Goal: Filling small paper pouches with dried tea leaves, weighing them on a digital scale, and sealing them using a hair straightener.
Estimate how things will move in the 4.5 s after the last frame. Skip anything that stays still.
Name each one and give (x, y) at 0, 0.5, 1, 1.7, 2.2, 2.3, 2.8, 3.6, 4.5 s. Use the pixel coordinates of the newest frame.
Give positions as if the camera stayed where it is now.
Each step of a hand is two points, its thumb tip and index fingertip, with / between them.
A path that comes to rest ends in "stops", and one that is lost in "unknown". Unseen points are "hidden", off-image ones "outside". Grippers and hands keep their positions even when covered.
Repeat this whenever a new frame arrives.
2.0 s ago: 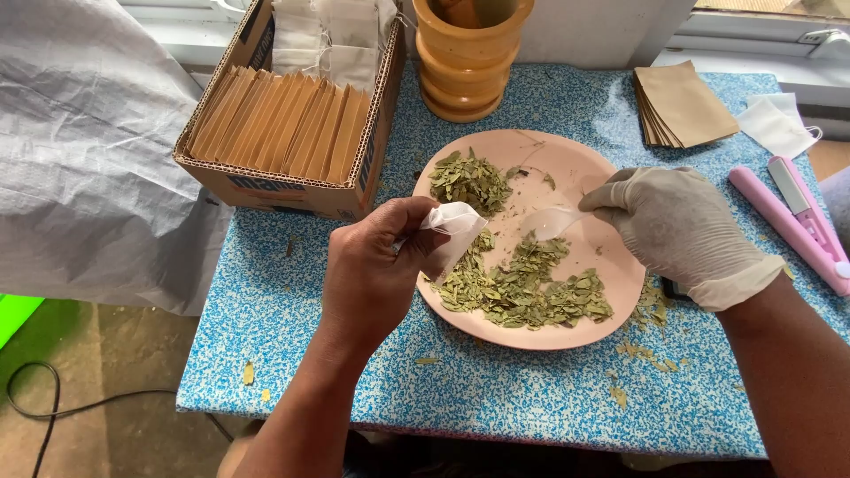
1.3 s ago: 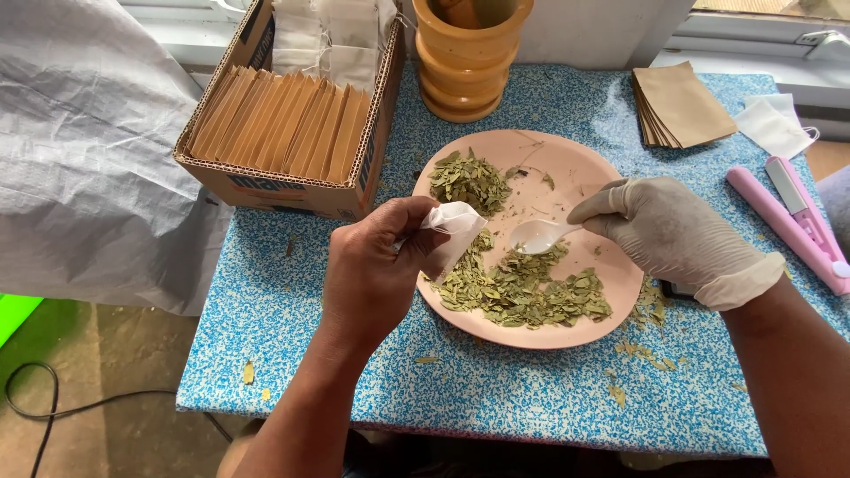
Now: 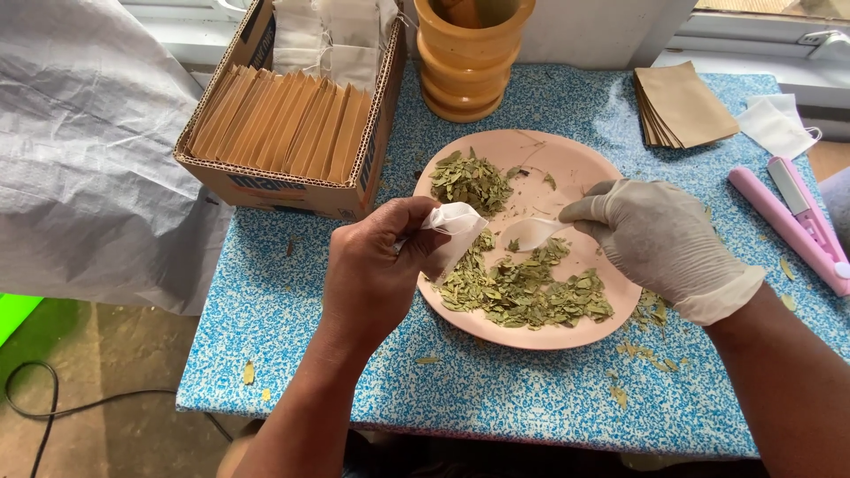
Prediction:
white paper tea pouch: (454, 234) (454, 236) (457, 238) (489, 252) (490, 247) (489, 245) (480, 248) (499, 255) (495, 256)
white plastic spoon: (551, 228) (544, 242) (545, 242) (550, 202) (556, 193) (570, 180) (532, 260) stops
left hand: (444, 234)/(440, 213) (444, 234)/(440, 213) (448, 235)/(443, 217) (480, 250)/(480, 222) (470, 245)/(481, 226) (475, 245)/(480, 232) (483, 243)/(467, 216) (490, 251)/(486, 231) (494, 258)/(493, 232)
right hand: (577, 227)/(561, 219) (562, 242)/(549, 230) (568, 247)/(554, 233) (579, 222)/(575, 193) (580, 216)/(582, 181) (597, 205)/(600, 170) (554, 242)/(539, 229) (516, 264)/(506, 238) (516, 265)/(509, 232)

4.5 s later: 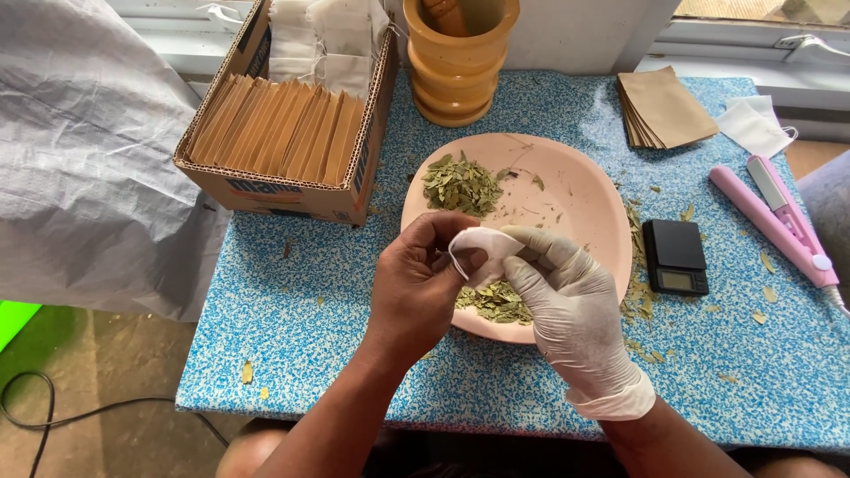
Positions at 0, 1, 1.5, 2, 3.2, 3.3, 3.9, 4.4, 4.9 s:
white paper tea pouch: (483, 254) (490, 262) (491, 266) (494, 267) (545, 266) (546, 267) (641, 254) (772, 226) (772, 222)
left hand: (483, 256)/(481, 230) (485, 255)/(472, 255) (487, 261)/(473, 214) (483, 258)/(471, 216) (524, 260)/(509, 222) (525, 261)/(510, 223) (606, 245)/(596, 206) (719, 214)/(709, 174) (729, 223)/(711, 178)
right hand: (504, 262)/(497, 231) (514, 263)/(509, 236) (498, 267)/(509, 215) (610, 263)/(611, 217) (720, 283)/(715, 245) (722, 281)/(714, 241) (712, 264)/(708, 222) (735, 226)/(730, 201) (732, 221)/(738, 209)

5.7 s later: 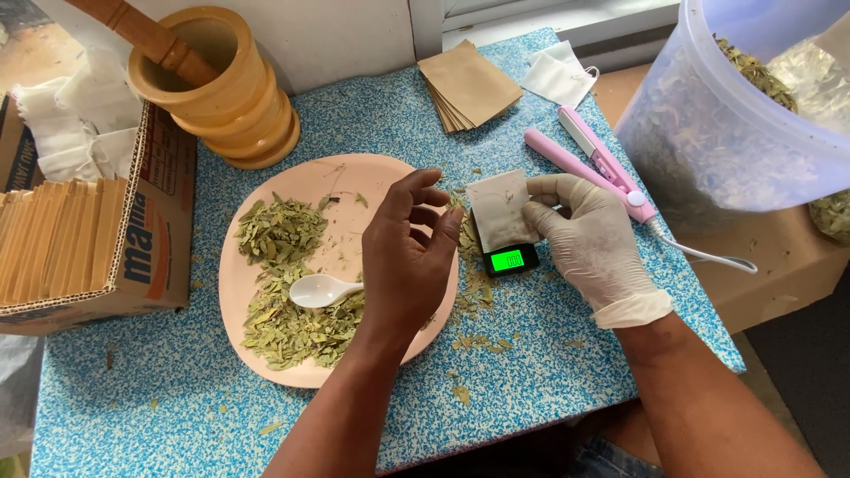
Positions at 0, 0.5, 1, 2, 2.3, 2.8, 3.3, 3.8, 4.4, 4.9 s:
white paper tea pouch: (501, 210) (496, 216) (496, 216) (496, 216) (496, 216) (496, 216) (495, 215) (494, 215) (457, 198) (348, 244)
left hand: (454, 210)/(437, 172) (453, 212)/(437, 174) (455, 214)/(440, 176) (458, 215)/(442, 177) (457, 214)/(443, 179) (459, 216)/(444, 180) (459, 216)/(444, 181) (460, 217)/(445, 180) (449, 220)/(428, 165) (364, 247)/(351, 209)
right hand: (525, 200)/(522, 183) (536, 203)/(531, 185) (542, 200)/(536, 189) (543, 203)/(539, 191) (542, 199)/(539, 188) (538, 194)/(535, 182) (522, 178)/(521, 165) (510, 184)/(511, 169) (475, 180)/(481, 145) (415, 231)/(406, 205)

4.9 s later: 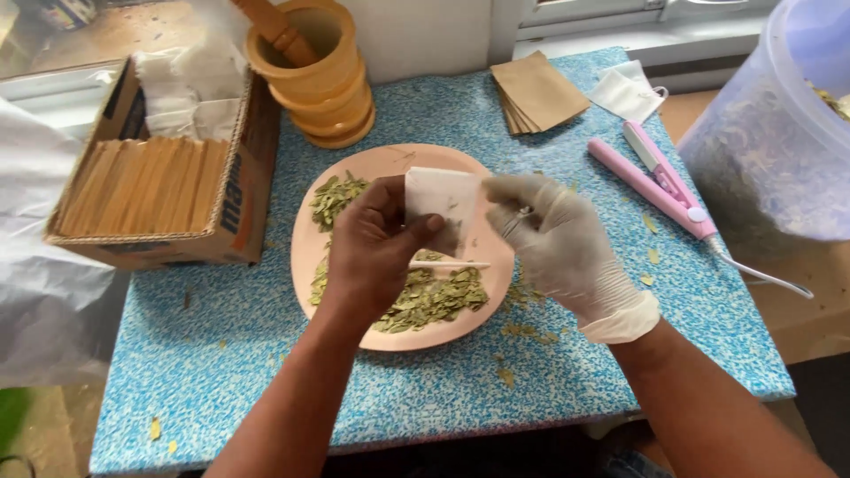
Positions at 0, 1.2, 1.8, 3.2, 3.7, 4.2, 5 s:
white paper tea pouch: (441, 210) (349, 257) (347, 251) (367, 255) (370, 251) (363, 245) (358, 245)
white plastic spoon: (422, 264) (410, 214) (414, 233) (429, 248) (433, 248) stops
left hand: (441, 221)/(431, 187) (353, 263)/(357, 247) (367, 276)/(362, 225) (363, 272)/(364, 231) (364, 270)/(364, 228) (359, 267)/(358, 226) (353, 264)/(352, 225)
right hand: (490, 213)/(483, 189) (431, 222)/(427, 200) (429, 244)/(426, 215) (436, 257)/(428, 237) (437, 258)/(434, 242) (435, 254)/(436, 236) (442, 254)/(441, 239)

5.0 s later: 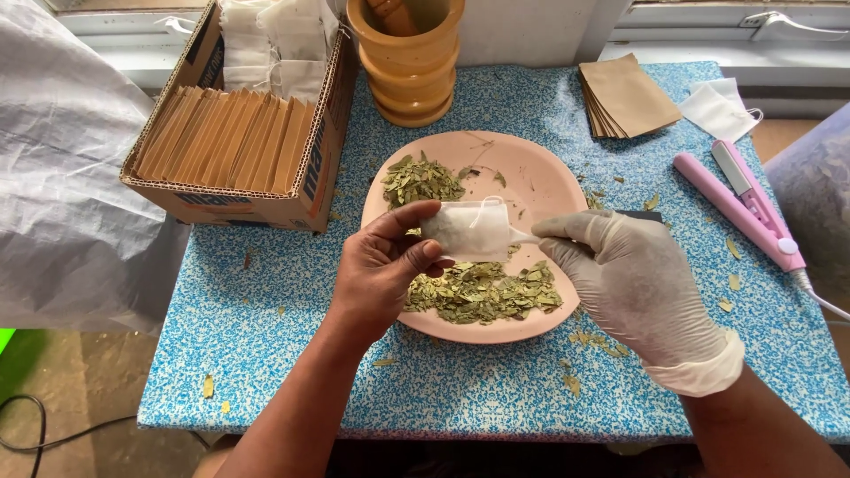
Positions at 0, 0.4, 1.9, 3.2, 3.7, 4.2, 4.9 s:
white paper tea pouch: (467, 230) (456, 227) (463, 218) (493, 262) (488, 268) (502, 278) (692, 207)
white plastic spoon: (523, 236) (524, 231) hidden hidden hidden hidden (547, 245)
left hand: (440, 249)/(438, 209) (430, 245)/(425, 206) (456, 254)/(438, 200) (476, 262)/(474, 256) (481, 268)/(438, 206) (499, 279)/(463, 211) (435, 247)/(412, 201)
right hand: (537, 251)/(533, 235) (549, 244)/(542, 230) (499, 246)/(502, 216) (516, 264)/(512, 243) (503, 269)/(490, 242) (512, 267)/(510, 222) (704, 192)/(722, 150)

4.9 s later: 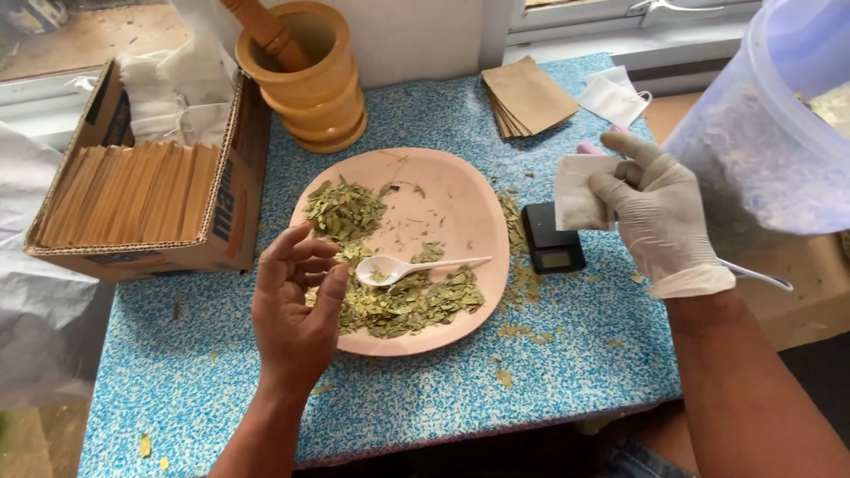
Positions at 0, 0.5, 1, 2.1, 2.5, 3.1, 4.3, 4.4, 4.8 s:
white paper tea pouch: (584, 193) (528, 228) (520, 231) (493, 206) (508, 218) (512, 227) (557, 194) stops
left hand: (341, 269)/(310, 228) (408, 279)/(395, 237) (507, 221)/(501, 190) (481, 208)/(469, 169) (494, 218)/(482, 178) (497, 214)/(479, 176) (474, 200)/(459, 167) stops
right hand: (591, 177)/(600, 136) (534, 211)/(536, 163) (535, 216)/(533, 168) (582, 243)/(557, 215) (565, 225)/(555, 187) (532, 225)/(530, 211) (573, 199)/(572, 185) stops

